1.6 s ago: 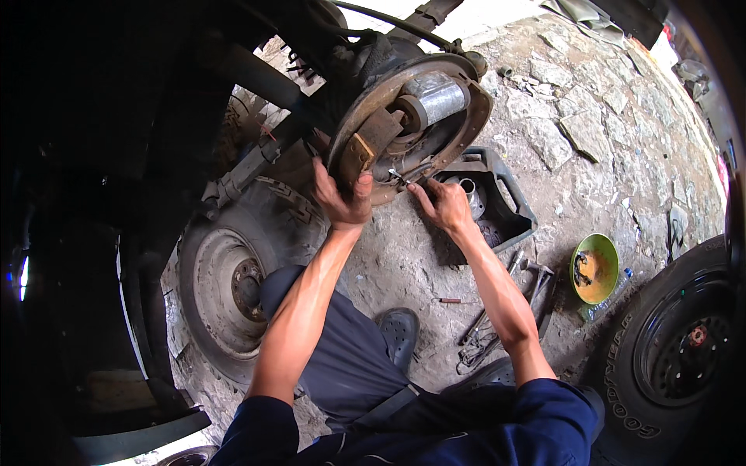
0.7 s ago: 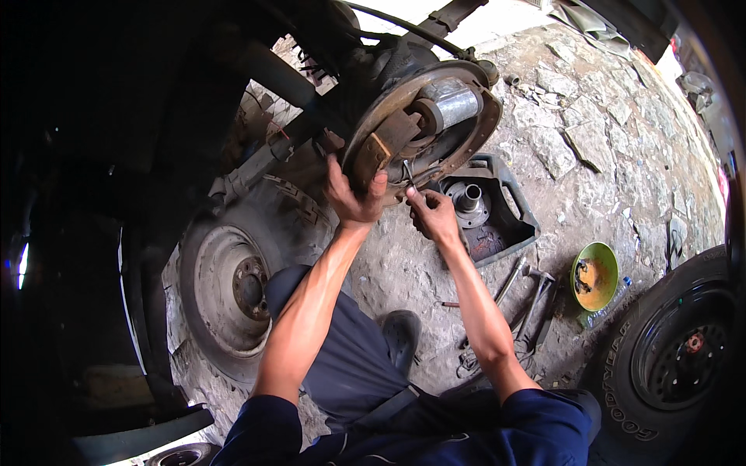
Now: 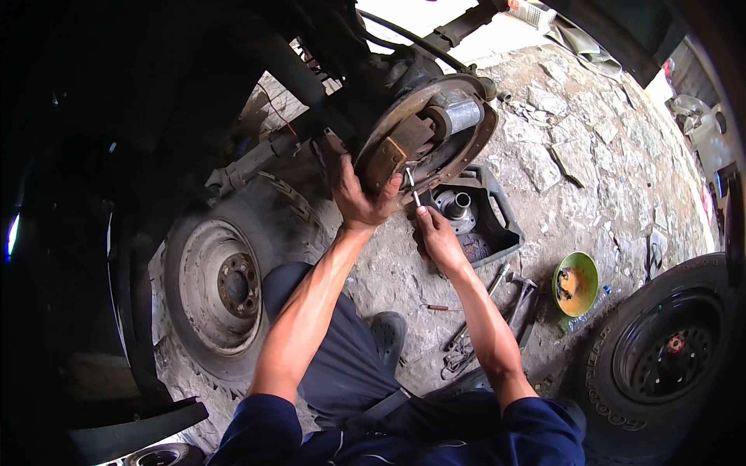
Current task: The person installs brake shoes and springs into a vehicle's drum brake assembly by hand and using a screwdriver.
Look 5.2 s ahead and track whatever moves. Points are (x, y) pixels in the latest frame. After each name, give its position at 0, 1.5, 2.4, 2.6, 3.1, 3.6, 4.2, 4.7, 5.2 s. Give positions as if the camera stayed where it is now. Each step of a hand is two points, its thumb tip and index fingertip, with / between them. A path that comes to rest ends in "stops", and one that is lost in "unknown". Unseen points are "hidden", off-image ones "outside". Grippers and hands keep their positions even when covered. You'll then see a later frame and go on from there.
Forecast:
dark-handled screwdriver: (418, 204) (415, 192) (417, 194) (404, 202) (406, 196) (400, 199) (428, 221) (424, 206) (418, 203)
curved rusty brake shoe: (392, 154) (377, 151) (377, 150) (373, 145) (375, 143) (368, 142) (369, 141) (378, 141) (372, 146)
left hand: (399, 180)/(345, 145) (384, 178)/(332, 139) (377, 178)/(332, 143) (372, 171)/(330, 140) (379, 165)/(345, 139) (374, 165)/(340, 140) (377, 167)/(340, 131) (388, 164)/(346, 121) (384, 157)/(342, 124)
right hand: (419, 205)/(411, 221) (404, 199)/(428, 199) (407, 200)/(426, 204) (396, 207)/(406, 219) (406, 199)/(408, 223) (399, 203)/(396, 221) (422, 223)/(421, 231) (421, 208)/(423, 215) (419, 203)/(411, 221)

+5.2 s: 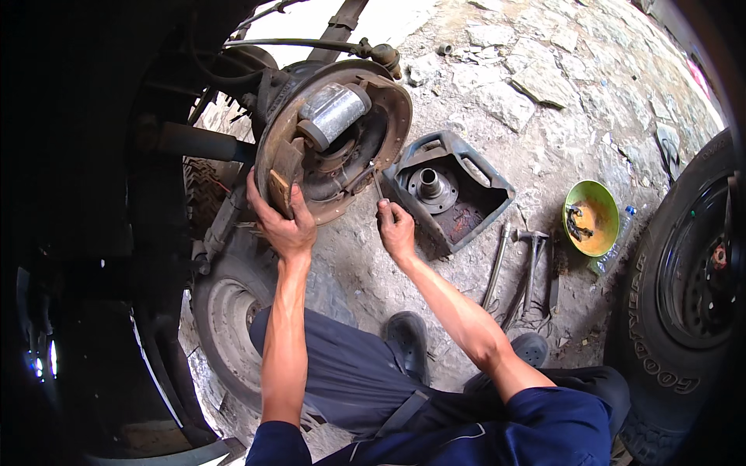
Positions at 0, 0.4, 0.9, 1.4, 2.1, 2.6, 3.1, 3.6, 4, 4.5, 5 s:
dark-handled screwdriver: (382, 200) (378, 193) (375, 175) (387, 175) (389, 177) (399, 169) (404, 163) (402, 163) (386, 181) (376, 177) (370, 180)
right hand: (380, 201)/(385, 220) (371, 194)/(379, 213) (378, 181)/(370, 208) (387, 180)/(392, 202) (388, 183)/(393, 194) (395, 176)/(421, 192) (403, 170)/(438, 184) (404, 170)/(427, 178) (383, 185)/(398, 195) (376, 181)/(367, 204) (375, 179)/(353, 214)

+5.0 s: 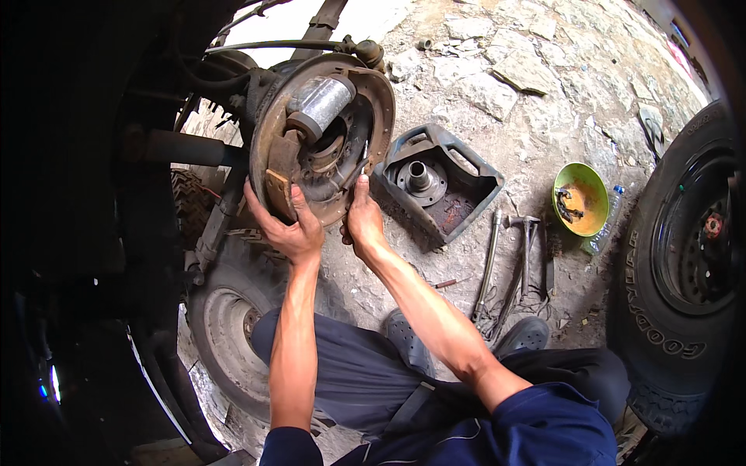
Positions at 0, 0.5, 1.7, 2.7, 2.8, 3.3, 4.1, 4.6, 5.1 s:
dark-handled screwdriver: (362, 175) (397, 194) (497, 226) (517, 218) stops
curved rusty brake shoe: (279, 178) (264, 169) (285, 172) (277, 177) (279, 174) (282, 180) (274, 200) (266, 196) (267, 191)
curved rusty brake shoe: (380, 118) (380, 118) (380, 118) (380, 118) (380, 118) (376, 120) (368, 84) stops
left hand: (298, 186)/(247, 179) (288, 186)/(241, 172) (302, 189)/(246, 169) (299, 190)/(241, 177) (279, 195)/(236, 183) (248, 202)/(263, 177) (270, 214)/(249, 194) (248, 211)/(250, 180) (288, 186)/(259, 178)
right hand: (364, 176)/(345, 213) (399, 176)/(405, 216) (489, 229)/(490, 227) (396, 104)/(408, 99) (383, 99)/(395, 91) (381, 104)/(372, 119) (364, 71)/(378, 67) (361, 73)/(382, 72) (360, 70)/(381, 65)

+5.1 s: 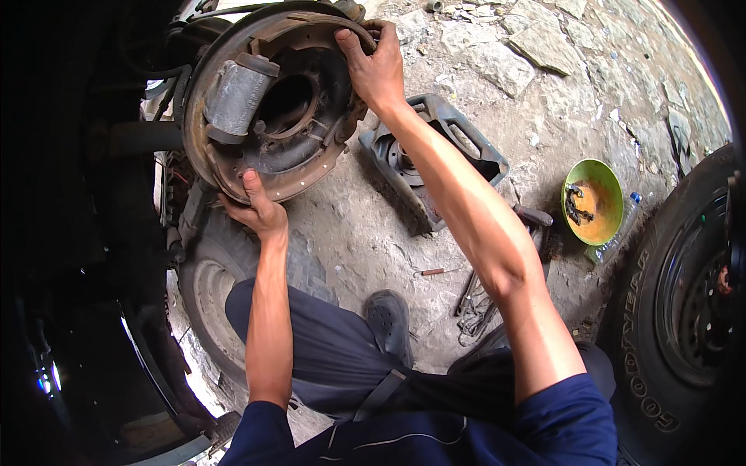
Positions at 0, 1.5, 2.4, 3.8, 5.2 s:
curved rusty brake shoe: (230, 175) (221, 158) (235, 164) (236, 162) (240, 155)
small dark bolt: hidden (577, 187) (578, 155) (328, 70) (332, 74)
left hand: (249, 170)/(224, 159) (248, 161)/(233, 161) (253, 165)/(233, 160) (258, 166)/(239, 157) (260, 162)/(239, 156)
right hand: (334, 33)/(366, 27) (575, 188)/(576, 185) (573, 150)/(580, 151) (326, 73)/(339, 70) (323, 78)/(345, 68)

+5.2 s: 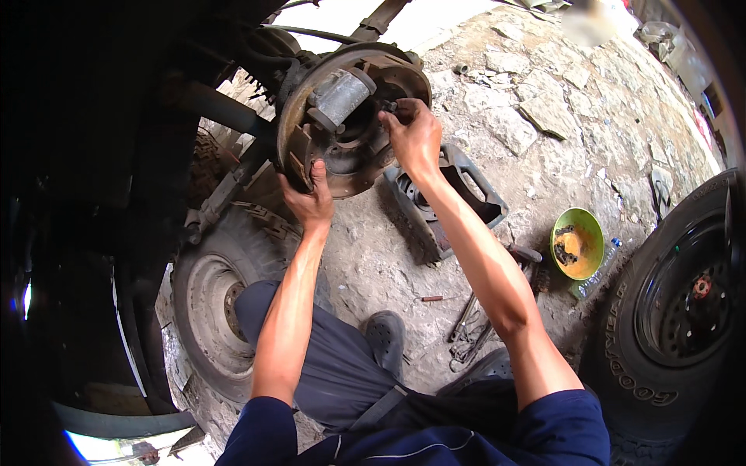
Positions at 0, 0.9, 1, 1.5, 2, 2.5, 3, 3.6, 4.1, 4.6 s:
right hand: (382, 109)/(398, 106) (385, 106)/(398, 116) (385, 106)/(399, 118) (386, 100)/(397, 121) (389, 100)/(394, 114) (381, 101)/(389, 121) (383, 106)/(400, 111) stops

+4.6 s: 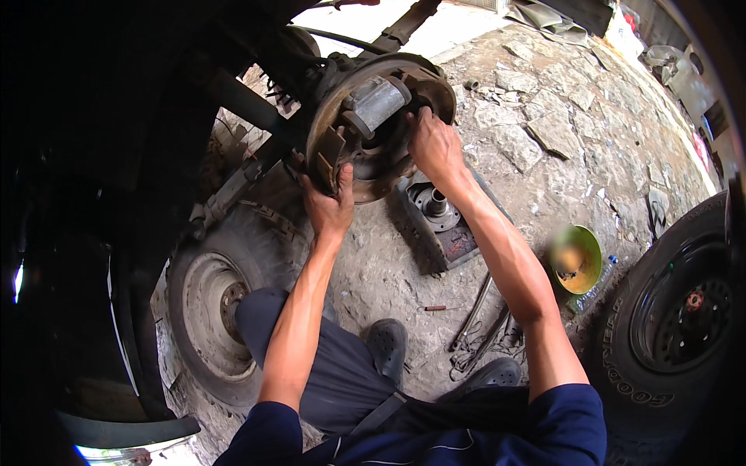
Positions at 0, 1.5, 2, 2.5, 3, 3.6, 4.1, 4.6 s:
curved rusty brake shoe: (329, 155) (334, 152) (332, 160) (337, 169) (343, 164) (341, 165) (343, 167) (330, 165)
curved rusty brake shoe: (437, 97) (437, 112) (442, 113) (445, 118) (447, 111) (446, 113) (439, 113) (438, 111)
left hand: (350, 167)/(321, 159) (348, 146)/(332, 125) (342, 159)/(331, 142) (344, 162)/(342, 149) (349, 159)/(346, 140) (351, 157)/(339, 128) (348, 159)/(343, 139) (340, 160)/(332, 139)
right hand: (412, 116)/(422, 122) (419, 86)/(420, 47) (439, 87)/(423, 61) (453, 99)/(435, 71) (451, 94)/(441, 65) (436, 102)/(443, 73) (428, 103)/(424, 61) (421, 93)/(414, 49)

